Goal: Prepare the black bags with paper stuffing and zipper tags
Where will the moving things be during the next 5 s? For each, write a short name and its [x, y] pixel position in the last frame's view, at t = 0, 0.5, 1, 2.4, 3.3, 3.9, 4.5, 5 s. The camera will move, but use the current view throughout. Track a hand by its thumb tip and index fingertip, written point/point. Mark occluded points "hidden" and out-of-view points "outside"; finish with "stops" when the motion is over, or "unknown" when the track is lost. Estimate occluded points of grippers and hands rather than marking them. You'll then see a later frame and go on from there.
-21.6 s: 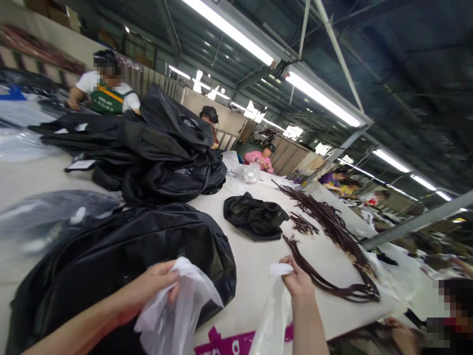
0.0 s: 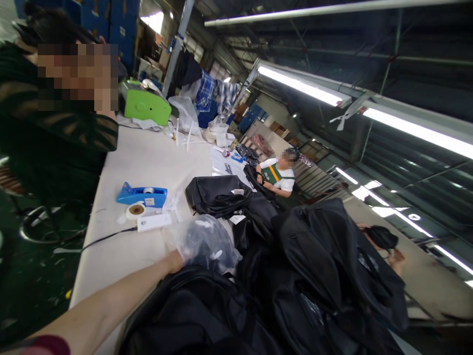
black duffel bag: [196, 318] [196, 318] [196, 318] [196, 318] outside outside outside outside
black shoulder strap with clip: hidden [164, 268] outside outside outside outside outside outside

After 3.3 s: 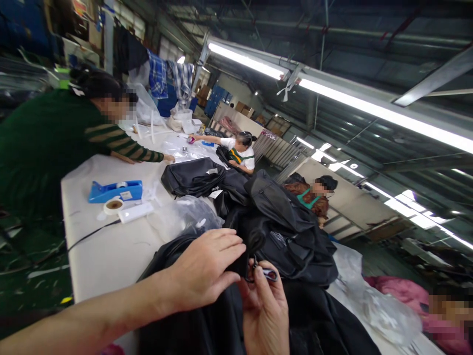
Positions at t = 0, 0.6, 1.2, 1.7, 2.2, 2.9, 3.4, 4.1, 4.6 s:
black duffel bag: [196, 325] [198, 301] [183, 299] [183, 304] [185, 312] [180, 311] stops
black shoulder strap with clip: [248, 268] [235, 256] [207, 270] [180, 282] [139, 303] [152, 270] [155, 277] [190, 267] [131, 303]
left hand: [237, 276]/[248, 252] [233, 249]/[243, 255] [209, 264]/[225, 273] [187, 286]/[193, 282] [179, 290]/[177, 289] [182, 244]/[178, 250] [189, 267]/[189, 268] [208, 238]/[203, 239] [186, 278]/[181, 279]
right hand: [259, 268]/[260, 264] [241, 263]/[240, 253] [228, 268]/[223, 266] [204, 273]/[202, 277] [192, 278]/[188, 290] [160, 302]/[176, 275] [195, 266]/[202, 251] [184, 277]/[196, 255] [192, 277]/[188, 267]

